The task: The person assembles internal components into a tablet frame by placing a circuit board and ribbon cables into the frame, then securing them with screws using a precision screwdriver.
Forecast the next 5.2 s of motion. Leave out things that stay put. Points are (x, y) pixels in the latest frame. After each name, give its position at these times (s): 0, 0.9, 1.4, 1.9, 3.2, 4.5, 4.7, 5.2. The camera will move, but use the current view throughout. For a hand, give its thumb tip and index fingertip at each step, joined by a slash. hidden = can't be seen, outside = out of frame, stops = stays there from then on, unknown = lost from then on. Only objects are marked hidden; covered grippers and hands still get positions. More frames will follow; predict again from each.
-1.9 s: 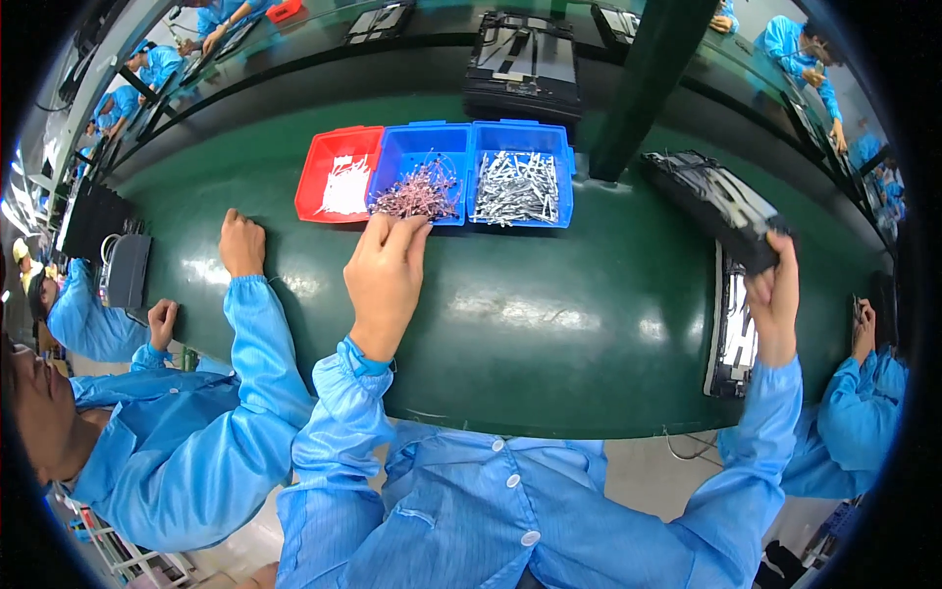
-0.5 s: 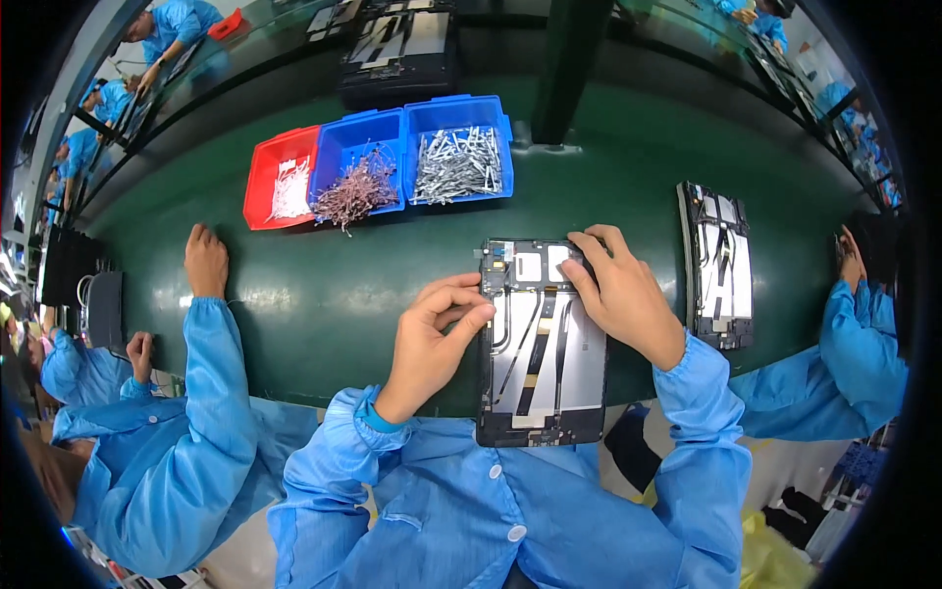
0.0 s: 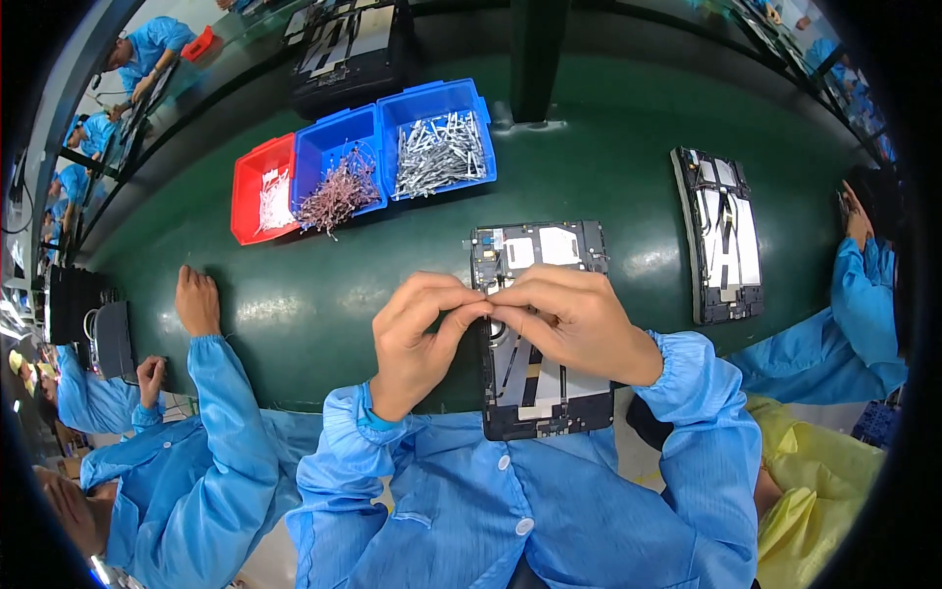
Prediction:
small silver strip: hidden hidden hidden hidden hidden (483, 293) (536, 254) (578, 259)
left hand: (483, 307)/(475, 295) (467, 292)/(465, 288) (469, 293)/(464, 294) (468, 294)/(464, 294) (478, 277)/(468, 279) (472, 287)/(474, 289) (362, 229)/(370, 230) (408, 297)/(397, 272)
right hand: (503, 320)/(497, 299) (499, 298)/(497, 288) (500, 305)/(499, 293) (499, 304)/(496, 291) (477, 164)/(478, 155) (499, 293)/(493, 282) (537, 260)/(538, 253) (582, 258)/(584, 258)

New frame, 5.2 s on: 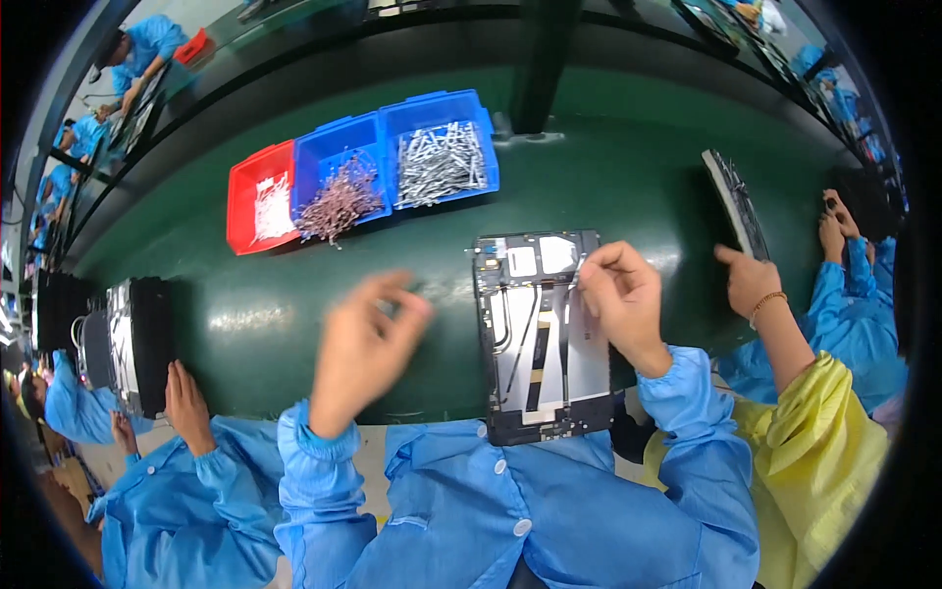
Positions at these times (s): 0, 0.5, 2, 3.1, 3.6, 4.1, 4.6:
open black tablet frame with ribbon cables: (543, 337) (552, 338) (541, 187) (556, 192) (547, 188) (531, 339) (514, 356)
small silver strip: (578, 271) (599, 262) (606, 254) (614, 255) (558, 251) hidden hidden
left hand: (413, 309)/(400, 282) (548, 329)/(553, 326) (544, 266)/(543, 206) (555, 261)/(542, 195) (544, 275)/(540, 227) (506, 308)/(496, 279) (491, 290)/(499, 269)
right hand: (583, 270)/(584, 269) (609, 263)/(609, 262) (609, 258)/(619, 263) (620, 234)/(620, 225) (645, 251)/(661, 193) (593, 335)/(566, 318) (553, 385)/(521, 377)

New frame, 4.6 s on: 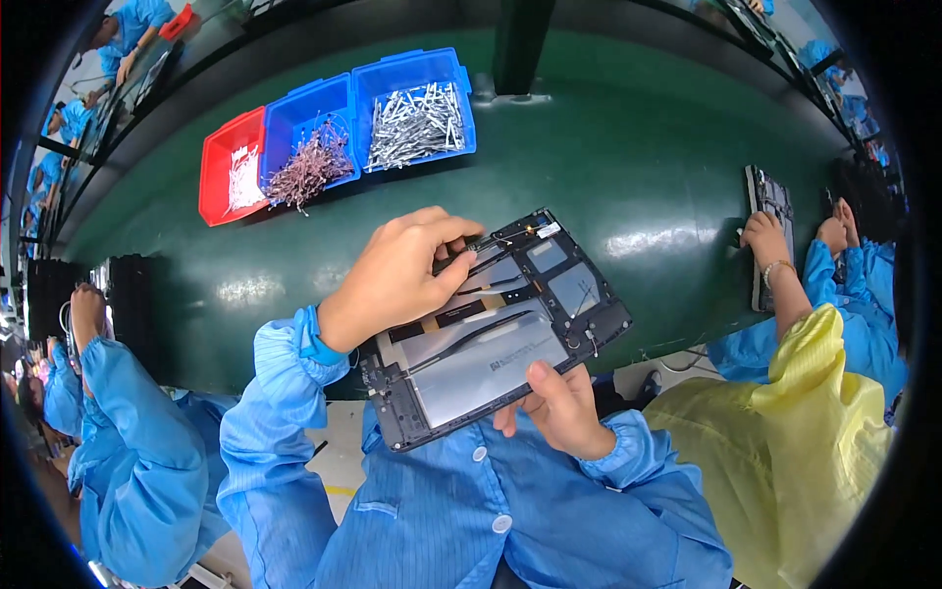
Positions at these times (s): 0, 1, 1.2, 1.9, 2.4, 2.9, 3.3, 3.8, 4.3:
open black tablet frame with ribbon cables: (493, 330) (497, 328) (501, 326) (530, 312) (536, 310) (539, 304) (637, 205) (651, 184) (683, 143)
left hand: (468, 256)/(478, 234) (464, 254)/(491, 224) (461, 257)/(479, 221) (473, 273)/(463, 242) (474, 249)/(460, 235) (471, 263)/(465, 236) (471, 291)/(475, 259) (461, 290)/(467, 262) (454, 290)/(462, 261)
right hand: (534, 363)/(500, 353) (525, 369)/(496, 369) (538, 359)/(511, 354) (587, 305)/(592, 263) (586, 294)/(594, 251) (594, 280)/(601, 240) (672, 179)/(679, 172) (588, 252)/(652, 200) (641, 196)/(697, 153)

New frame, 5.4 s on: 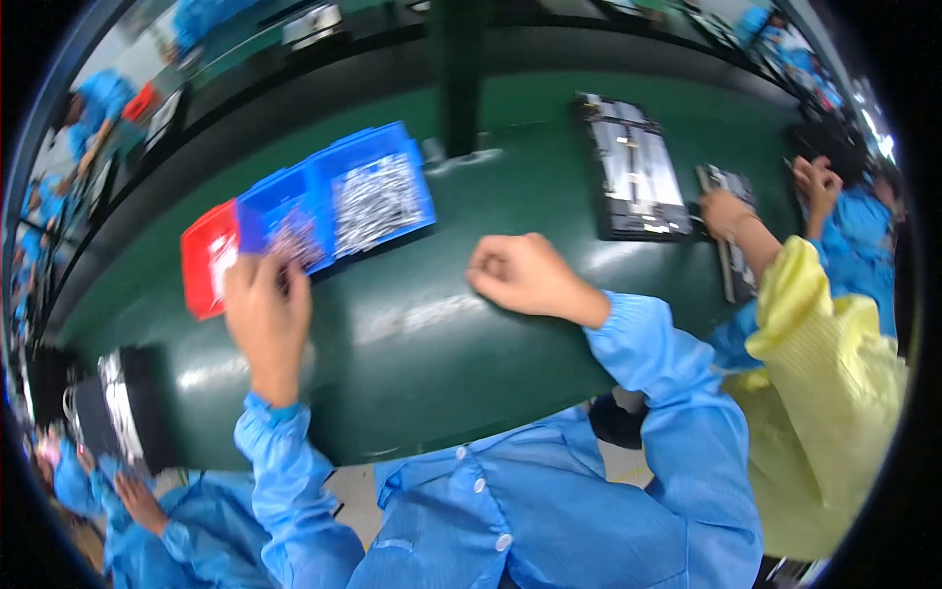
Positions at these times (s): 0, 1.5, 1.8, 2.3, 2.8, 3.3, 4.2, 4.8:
small thin wire component: hidden (429, 305) (443, 310) (451, 301) (454, 304) (443, 311) stops
left hand: (291, 264)/(283, 262) (414, 306)/(415, 298) (430, 313)/(425, 304) (440, 317)/(434, 288) (437, 315)/(437, 301) (427, 316)/(424, 307) (432, 318)/(427, 305) (435, 318)/(428, 309)
right hand: (475, 278)/(482, 274) (445, 323)/(434, 298) (450, 320)/(451, 312) (465, 309)/(469, 301) (462, 313)/(464, 306) (452, 317)/(458, 308) stops

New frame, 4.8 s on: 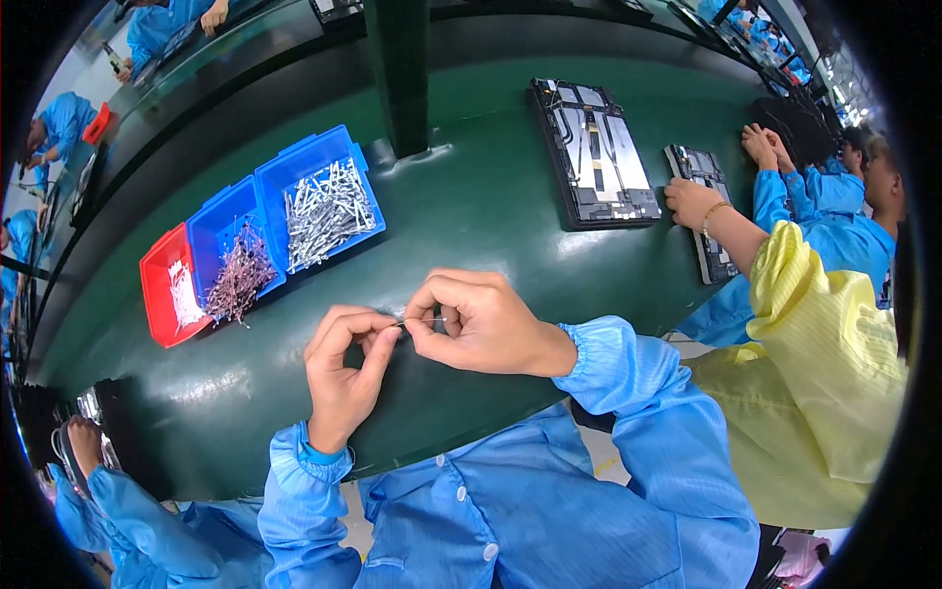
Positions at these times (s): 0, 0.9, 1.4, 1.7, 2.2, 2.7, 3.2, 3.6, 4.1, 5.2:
open black tablet frame with ribbon cables: (595, 153) (595, 153) (595, 153) (595, 153) (593, 149) (604, 125) (605, 134) (579, 176) (563, 206) (512, 313)
small thin wire component: (403, 322) (399, 322) (399, 320) (402, 319) (409, 317) (410, 318) (409, 318) (413, 316) (415, 318) (460, 337)
left hand: (395, 329)/(386, 321) (390, 330)/(382, 321) (388, 328)/(383, 321) (387, 326)/(383, 320) (398, 327)/(394, 322) (395, 328)/(390, 325) (393, 328)/(388, 324) (391, 327)/(387, 322) (393, 327)/(388, 323) (436, 345)/(433, 336)
right hand: (414, 329)/(419, 320) (412, 327)/(417, 318) (413, 322)/(420, 315) (481, 195)/(495, 182) (554, 163)/(634, 127) (559, 161)/(656, 102) (556, 176)/(670, 116) (547, 200)/(621, 134) (529, 232)/(604, 165) (501, 372)/(569, 254)

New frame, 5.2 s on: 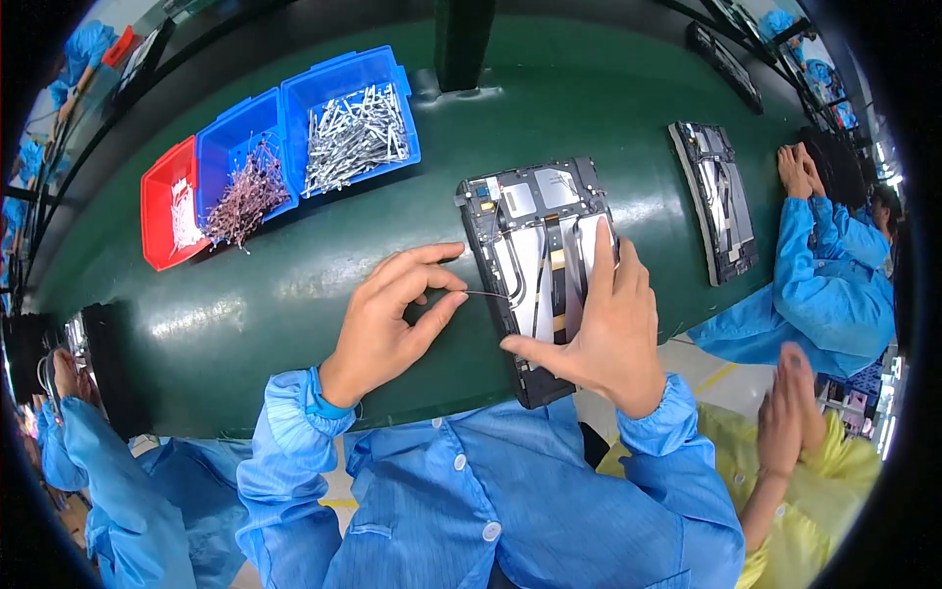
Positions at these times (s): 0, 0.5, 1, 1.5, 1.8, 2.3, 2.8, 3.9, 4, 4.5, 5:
open black tablet frame with ribbon cables: (542, 277) (572, 252) (623, 193) (641, 183) (632, 185) stops
second black tablet frame: (724, 66) (724, 66) (724, 66) (724, 66) (724, 66) (724, 66) (724, 66) (724, 66) (724, 66) (724, 66) (643, 26)
small thin wire component: (483, 293) (456, 276) (450, 274) (460, 260) (415, 253) (429, 262) (438, 270) (445, 272) (427, 269) (449, 269) (461, 274)
left hand: (454, 298)/(454, 287) (424, 281)/(424, 273) (431, 280)/(431, 272) (438, 273)/(436, 264) (398, 261)/(400, 248) (412, 270)/(410, 256) (414, 274)/(412, 260) (417, 274)/(416, 264) (401, 275)/(397, 268) (416, 274)/(414, 265) (436, 281)/(435, 271)
right hand: (518, 338)/(612, 227) (538, 305)/(627, 208) (591, 216)/(672, 158) (607, 204)/(680, 144) (512, 249)/(530, 172) (438, 275)/(437, 264) (439, 280)/(441, 268) (452, 278)/(453, 270) (453, 281)/(456, 271) (680, 74)/(691, 70) (681, 76)/(696, 82)

